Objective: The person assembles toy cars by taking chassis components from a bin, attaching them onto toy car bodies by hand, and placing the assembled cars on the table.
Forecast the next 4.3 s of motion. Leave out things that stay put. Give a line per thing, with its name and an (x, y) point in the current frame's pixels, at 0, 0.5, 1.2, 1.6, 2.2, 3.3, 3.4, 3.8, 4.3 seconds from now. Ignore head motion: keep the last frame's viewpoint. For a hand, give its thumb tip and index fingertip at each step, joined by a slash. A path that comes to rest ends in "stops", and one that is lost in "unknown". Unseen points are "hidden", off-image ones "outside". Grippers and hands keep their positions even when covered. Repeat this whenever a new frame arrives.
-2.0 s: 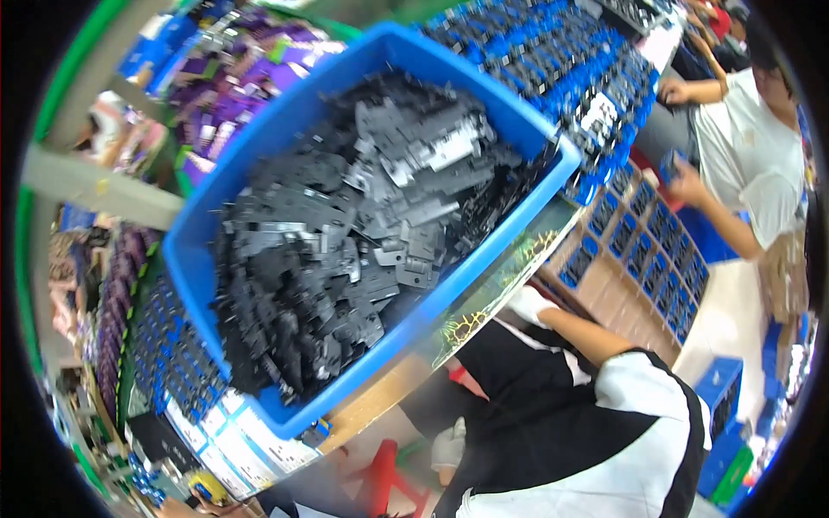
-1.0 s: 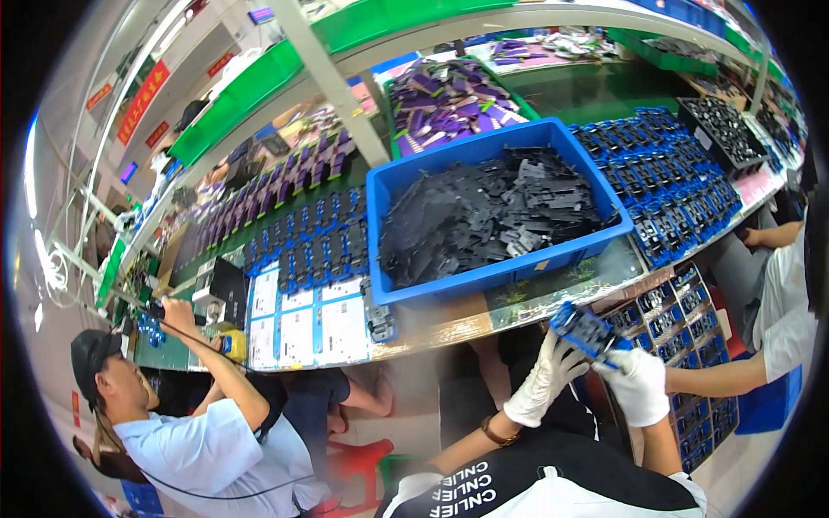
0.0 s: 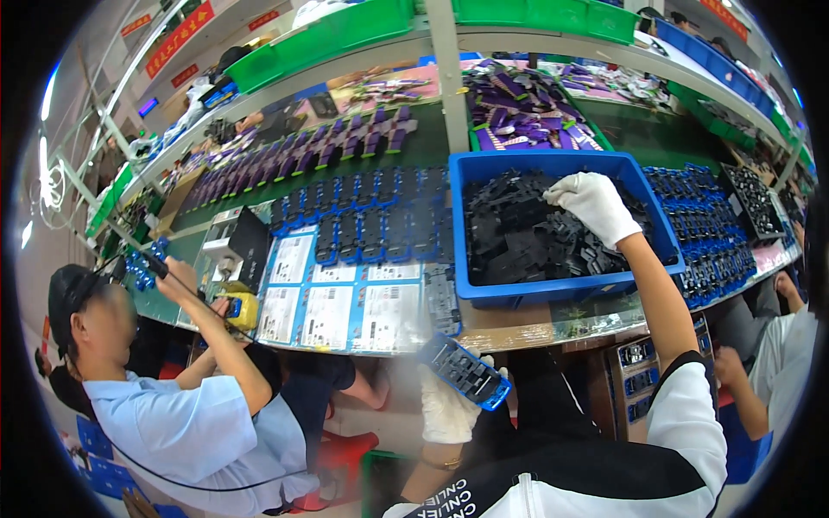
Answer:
blue toy car body: (464, 372) (491, 354) (502, 364) (518, 357) (515, 361) (514, 356) (513, 355) (502, 353) (505, 361)
black chassis plate: (534, 207) (561, 224) hidden hidden hidden hidden hidden hidden hidden
black chassis plate: hidden hidden hidden hidden (609, 216) (520, 358) (519, 357) (508, 355) (503, 364)
left hand: (417, 367)/(455, 345) (443, 350)/(479, 322) (460, 357)/(497, 338) (462, 350)/(508, 327) (462, 358)/(503, 329) (488, 374)/(512, 341) (499, 364)/(508, 340) (503, 357)/(493, 336) (503, 365)/(493, 340)
right hand: (556, 199)/(549, 199) (602, 225)/(596, 222) (619, 217)/(608, 208) (569, 225)/(582, 239) (616, 221)/(602, 220) (518, 376)/(537, 341) (525, 374)/(537, 341) (531, 369)/(526, 348) (529, 368)/(530, 345)

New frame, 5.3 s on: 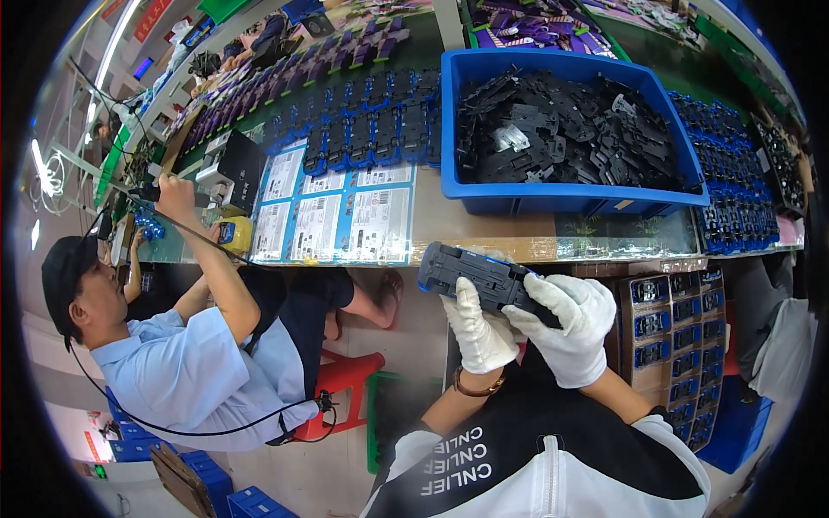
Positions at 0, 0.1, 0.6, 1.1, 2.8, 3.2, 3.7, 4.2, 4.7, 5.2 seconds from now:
blue toy car body: hidden hidden hidden hidden (713, 225) (713, 225) (713, 225) (713, 225) (704, 260) (574, 261)
left hand: (463, 281)/(466, 255) (465, 283)/(466, 258) (487, 285)/(477, 260) (495, 284)/(485, 261) (625, 341)/(624, 337) (667, 404)/(662, 402) (642, 402)/(637, 397) (668, 368)/(661, 363) (653, 295)/(651, 273) (539, 246)/(570, 238)
right hand: (514, 314)/(538, 281) (517, 315)/(540, 286) (526, 290)/(522, 276) (517, 303)/(526, 279) (630, 209)/(653, 181) (741, 290)/(736, 246) (710, 287)/(695, 249) (707, 260)/(718, 251) (694, 305)/(700, 302) (668, 228)/(670, 225)

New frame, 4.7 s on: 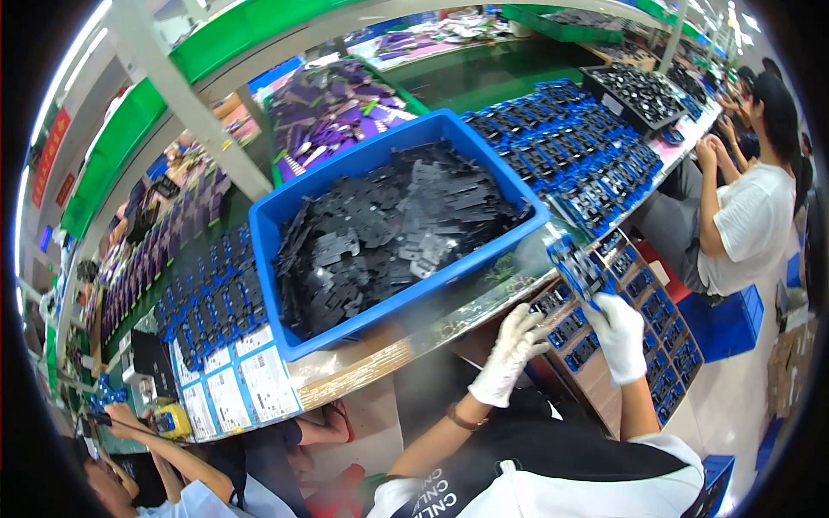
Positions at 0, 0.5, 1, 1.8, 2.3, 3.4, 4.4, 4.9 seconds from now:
blue toy car body: (575, 269) (415, 367) (345, 390) (402, 375) (400, 360) (363, 359) (375, 352) (373, 351)
black chassis plate: hidden hidden (457, 202) (423, 333) (402, 309) (370, 363) (373, 354) (362, 354)
left hand: (526, 340)/(526, 308) (379, 368)/(410, 341) (306, 392)/(336, 358) (340, 371)/(390, 331) (337, 362)/(376, 315) (356, 358)/(332, 330) (318, 380)/(343, 326) (322, 382)/(350, 329)
right hand: (587, 312)/(593, 305) (502, 284)/(503, 280) (452, 179)/(452, 174) (400, 319)/(392, 302) (429, 334)/(406, 307) (426, 372)/(420, 329) (391, 375)/(387, 325) (387, 372)/(378, 345)

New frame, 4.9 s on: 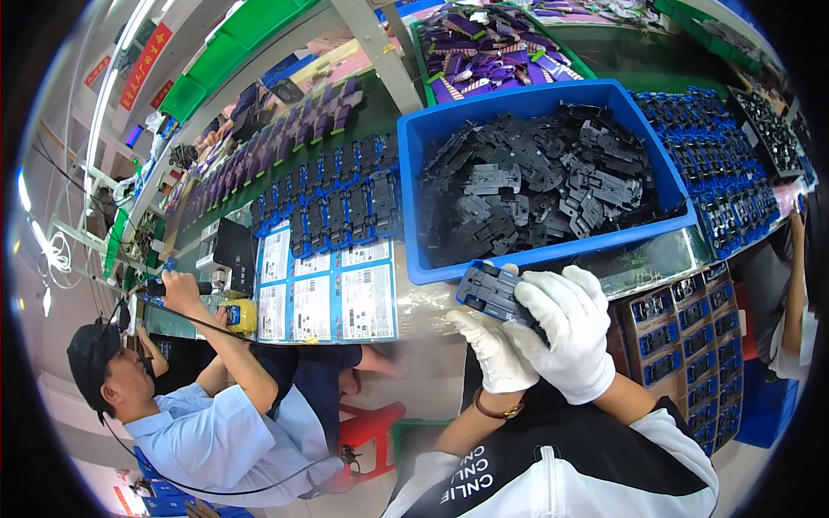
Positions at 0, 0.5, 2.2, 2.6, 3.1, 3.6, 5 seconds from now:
blue toy car body: (508, 297) (533, 295) (420, 345) (441, 358) (504, 344) (481, 339) (484, 311)
black chassis plate: (505, 295) (565, 250) hidden hidden hidden hidden hidden
black chassis plate: hidden hidden hidden (605, 185) (557, 249) (517, 286) (483, 317)
left hand: (445, 316)/(485, 268) (450, 301)/(500, 260) (363, 351)/(394, 325) (379, 349)/(416, 317) (425, 321)/(482, 280) (414, 324)/(465, 285) (464, 315)/(463, 282)
right hand: (520, 322)/(530, 290) (594, 272)/(590, 247) (618, 194)/(625, 178) (608, 181)/(615, 174) (551, 262)/(550, 255) (540, 309)/(533, 279) (528, 336)/(526, 288)

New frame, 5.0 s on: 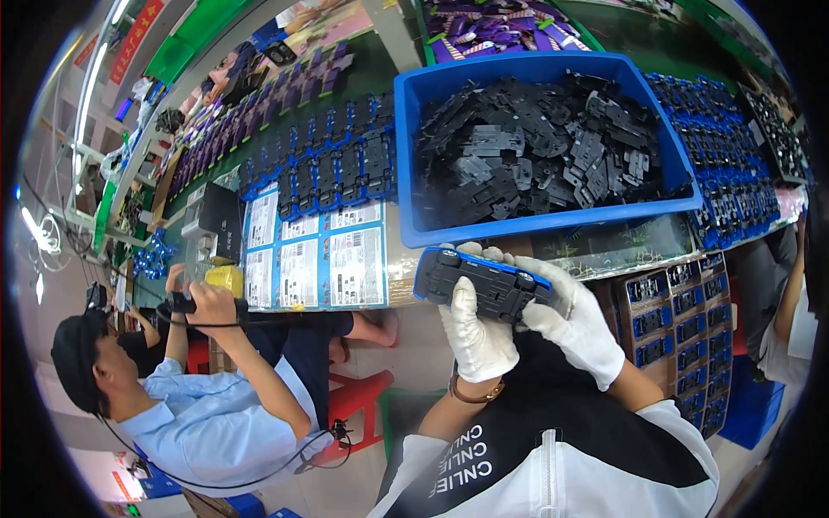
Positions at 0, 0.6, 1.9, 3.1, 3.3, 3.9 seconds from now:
blue toy car body: (486, 282) (491, 287) (263, 222) (294, 199) stops
black chassis plate: (484, 289) (488, 300) (263, 222) (295, 198) stops
blue toy car body: hidden hidden hidden (606, 265) (564, 268) (585, 301)
left hand: (462, 285)/(460, 250) (474, 294)/(469, 253) (274, 216)/(276, 213) (582, 270)/(588, 222) (529, 262)/(549, 233) (547, 289)/(571, 242)
right hand: (528, 311)/(527, 259) (526, 317)/(527, 266) (683, 255)/(683, 245) (626, 320)/(625, 302) (686, 198)/(684, 177) (698, 193)/(688, 182)

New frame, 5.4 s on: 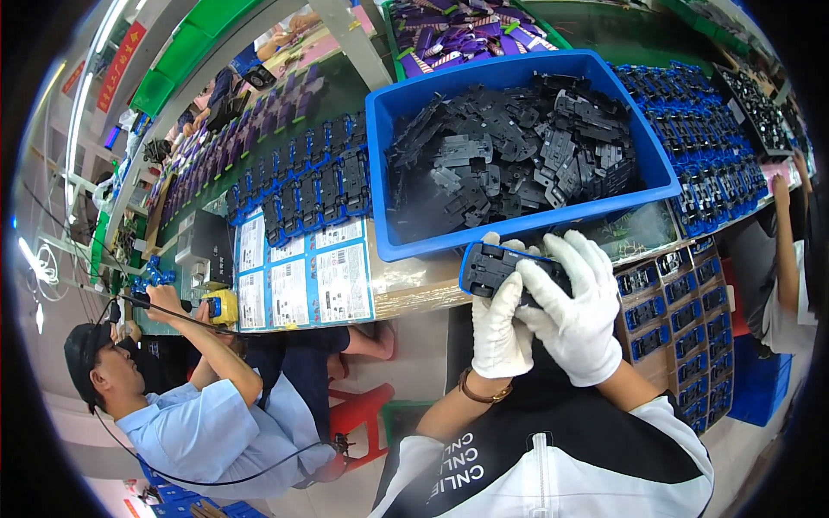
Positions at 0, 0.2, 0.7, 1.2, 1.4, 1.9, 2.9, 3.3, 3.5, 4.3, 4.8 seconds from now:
blue toy car body: (513, 273) (506, 275) (499, 280) (486, 281) (483, 282) (477, 287) (487, 288) (434, 304) (348, 302) (263, 239) (274, 217)
black chassis plate: (517, 277) (511, 279) (499, 283) (486, 285) (483, 286) (477, 289) (482, 300) (431, 307) (346, 302) (263, 239) (274, 217)
left hand: (520, 279)/(495, 239) (506, 274)/(484, 238) (488, 277)/(467, 246) (476, 280)/(458, 253) (467, 281)/(455, 256) (482, 285)/(455, 263) (485, 292)/(472, 262) (414, 305)/(398, 286) (338, 297)/(328, 288) (256, 237)/(259, 232) (251, 224)/(242, 225)
right hand: (529, 304)/(531, 265) (529, 311)/(553, 244) (540, 304)/(532, 258) (528, 305)/(524, 259) (526, 303)/(526, 252) (520, 301)/(520, 256) (507, 316)/(516, 276) (506, 330)/(518, 272) (545, 301)/(547, 275) (660, 267)/(662, 258) (684, 237)/(691, 237)

